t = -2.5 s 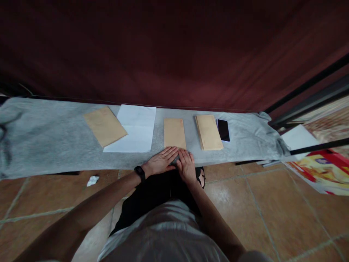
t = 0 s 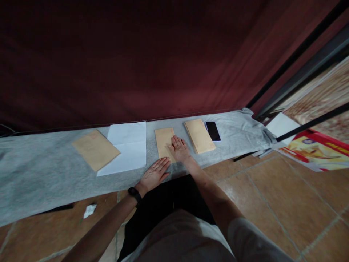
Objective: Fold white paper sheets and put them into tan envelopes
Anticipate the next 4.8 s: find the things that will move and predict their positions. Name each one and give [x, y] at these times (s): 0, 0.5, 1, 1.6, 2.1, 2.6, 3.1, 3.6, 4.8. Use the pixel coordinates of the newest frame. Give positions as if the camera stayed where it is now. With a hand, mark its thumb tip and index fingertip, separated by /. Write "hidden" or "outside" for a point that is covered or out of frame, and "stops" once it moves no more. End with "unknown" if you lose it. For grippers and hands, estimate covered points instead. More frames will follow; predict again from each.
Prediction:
left hand: [169, 174]/[171, 163] [169, 174]/[171, 163] [173, 165]/[174, 154] [177, 148]/[175, 139] [177, 145]/[177, 137] [176, 161]/[178, 151] [171, 175]/[170, 162] [167, 177]/[167, 163] [163, 174]/[164, 164]
right hand: [170, 146]/[172, 138] [173, 170]/[172, 158] [177, 168]/[174, 160] [177, 167]/[174, 159] [177, 167]/[174, 160] [177, 168]/[174, 160] [180, 169]/[178, 159] [171, 173]/[170, 163] [180, 158]/[179, 156]

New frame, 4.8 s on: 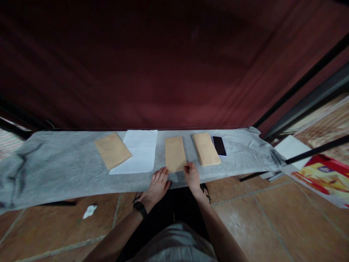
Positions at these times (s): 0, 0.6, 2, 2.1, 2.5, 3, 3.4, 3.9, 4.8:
tan envelope: [176, 154] [192, 143] [205, 147] stops
white paper sheet: [137, 151] [137, 151] [137, 151] [137, 151] [137, 151] [137, 151] [137, 151] [137, 151] [146, 155]
left hand: [169, 181]/[170, 171] [169, 181]/[170, 171] [169, 181]/[170, 171] [169, 181]/[170, 171] [169, 181]/[170, 170] [169, 181]/[169, 171] [169, 181]/[170, 171] [159, 177]/[160, 167] [159, 173]/[163, 169]
right hand: [186, 167]/[185, 165] [205, 156]/[205, 155] [218, 159]/[220, 158] [215, 157]/[217, 156] [197, 156]/[203, 147] [202, 155]/[207, 148] [202, 156]/[205, 150] [184, 167]/[183, 160] [184, 167]/[184, 160]

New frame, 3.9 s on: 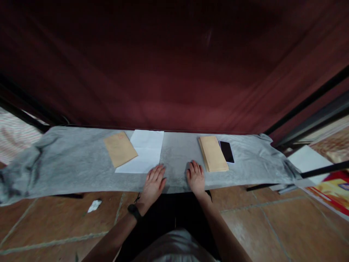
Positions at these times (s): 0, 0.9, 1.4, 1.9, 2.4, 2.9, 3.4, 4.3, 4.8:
white paper sheet: [143, 151] [152, 156] [168, 160] stops
left hand: [164, 179]/[165, 169] [163, 176]/[168, 172] [179, 184]/[186, 180] [171, 173]/[172, 165] [162, 170]/[158, 160] [161, 168]/[157, 159] [162, 161]/[160, 152] [168, 150]/[170, 143] [164, 144]/[164, 138]
right hand: [189, 171]/[189, 164] [190, 172]/[189, 164] [195, 167]/[192, 163] [176, 169]/[175, 161] [178, 171]/[180, 161] [171, 166]/[174, 157] [170, 163]/[173, 154] [169, 147]/[169, 142] [173, 144]/[175, 139]

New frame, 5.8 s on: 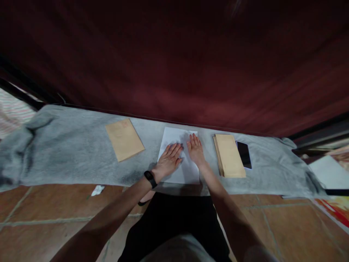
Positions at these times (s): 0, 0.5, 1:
left hand: [181, 159]/[182, 149] [178, 167]/[181, 157] [170, 168]/[171, 157]
right hand: [188, 144]/[190, 137] [183, 169]/[185, 158] [193, 170]/[195, 160]

